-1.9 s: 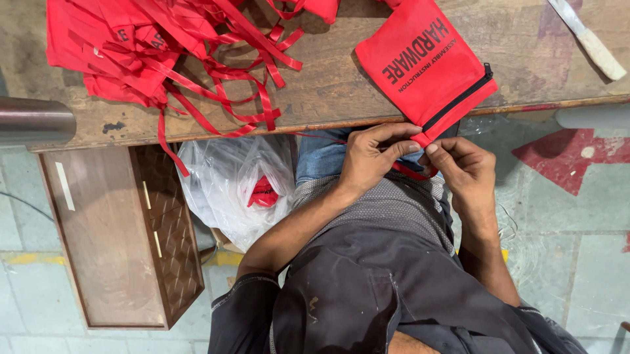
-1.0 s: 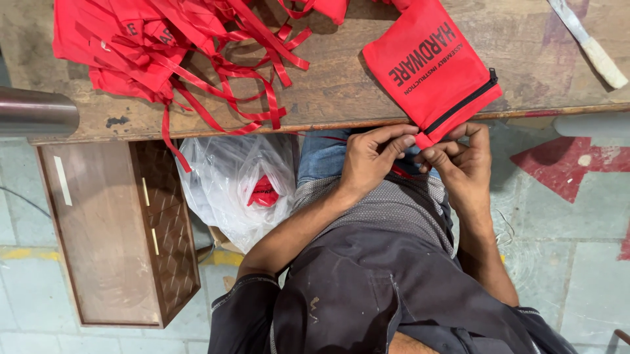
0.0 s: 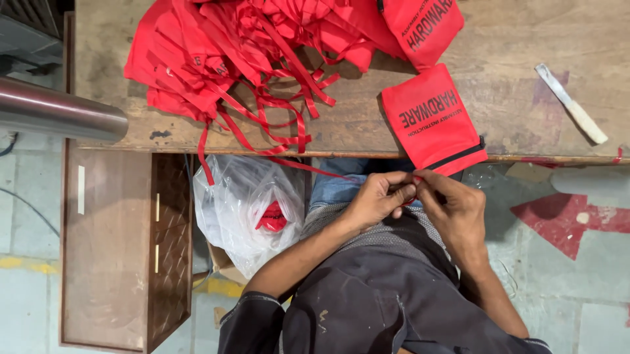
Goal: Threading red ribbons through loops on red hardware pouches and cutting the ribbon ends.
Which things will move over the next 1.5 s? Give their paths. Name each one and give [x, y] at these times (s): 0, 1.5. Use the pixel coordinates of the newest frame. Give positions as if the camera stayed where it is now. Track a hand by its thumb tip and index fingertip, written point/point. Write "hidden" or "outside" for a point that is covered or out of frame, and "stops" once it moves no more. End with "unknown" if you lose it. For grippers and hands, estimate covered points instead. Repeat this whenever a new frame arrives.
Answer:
red zippered hardware pouch: [432, 120] [404, 203]
left hand: [414, 189]/[421, 186] [404, 220]/[406, 204]
right hand: [421, 183]/[420, 170] [404, 220]/[413, 221]

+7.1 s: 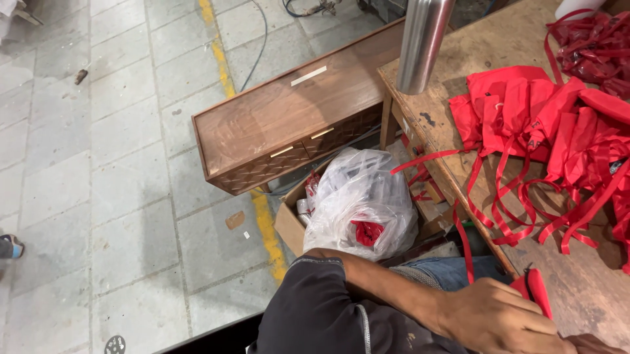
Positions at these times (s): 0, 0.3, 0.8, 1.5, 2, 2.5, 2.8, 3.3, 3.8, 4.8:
red zippered hardware pouch: [533, 291] [533, 302] [520, 311] [551, 319] [572, 334] outside outside outside stops
long red ribbon: [465, 246] [467, 243] [469, 250] [491, 253] [502, 262] [503, 283] outside [558, 343] outside outside
left hand: [541, 350]/[565, 345] [541, 338]/outside [569, 351]/[564, 342] [572, 352]/outside outside outside outside [552, 347]/[550, 338] outside outside
right hand: [598, 337]/[597, 328] [579, 352]/[565, 348] outside outside outside outside outside outside outside outside

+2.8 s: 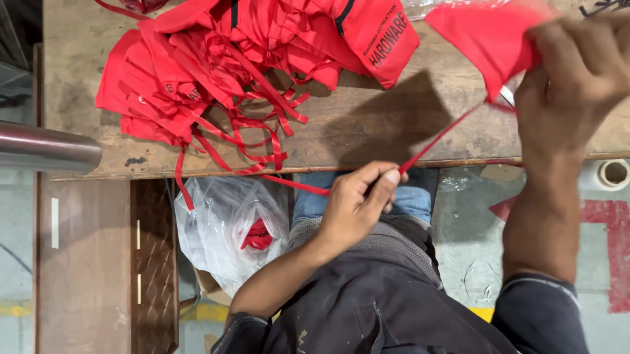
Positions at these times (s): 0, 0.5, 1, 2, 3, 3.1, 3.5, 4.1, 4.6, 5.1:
red zippered hardware pouch: [487, 41] [439, 54] [439, 54] [439, 54] [439, 54] [439, 54] [439, 54] [431, 38] [441, 27] [388, 23]
knife with pale handle: [508, 96] [522, 106] [421, 153] [437, 165] [495, 172] [495, 159] [492, 104] stops
long red ribbon: [402, 170] [371, 152] [386, 176] [410, 149] [400, 138] [402, 137] [334, 204] [284, 231] [266, 230] [276, 208]
left hand: [396, 176]/[404, 177] [371, 161]/[366, 155] [382, 180]/[390, 178] [414, 158]/[425, 149] [414, 140]/[408, 138] [414, 139]/[408, 135] [361, 194]/[343, 161] [322, 206]/[315, 194] [331, 216]/[327, 204] [338, 209]/[338, 201]
right hand: [540, 74]/[530, 49] [525, 123]/[532, 116] [433, 164]/[437, 155] [435, 168]/[440, 165] [521, 176]/[520, 173] [590, 191]/[573, 197] [512, 115]/[520, 99] [451, 49]/[456, 35] [486, 5]/[479, 4] [523, 45]/[564, 14]

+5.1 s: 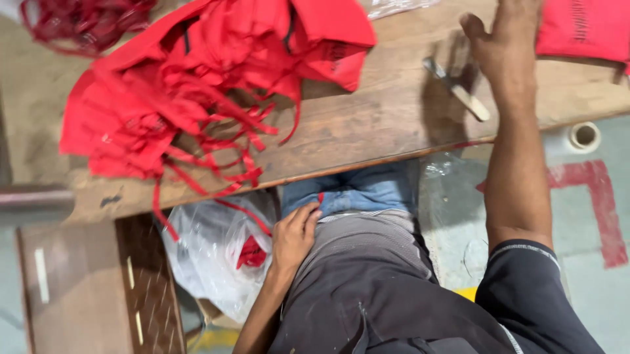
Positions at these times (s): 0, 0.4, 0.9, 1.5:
red zippered hardware pouch: [586, 28] [573, 29] [507, 9] [382, 105]
long red ribbon: [258, 221] [262, 221] [254, 220] [304, 214]
left hand: [318, 212]/[317, 204] [321, 210]/[320, 202] [320, 212]/[319, 205] [375, 194]/[380, 193]
right hand: [466, 25]/outside [606, 51]/[617, 48] [580, 20]/outside [432, 147]/[436, 135]

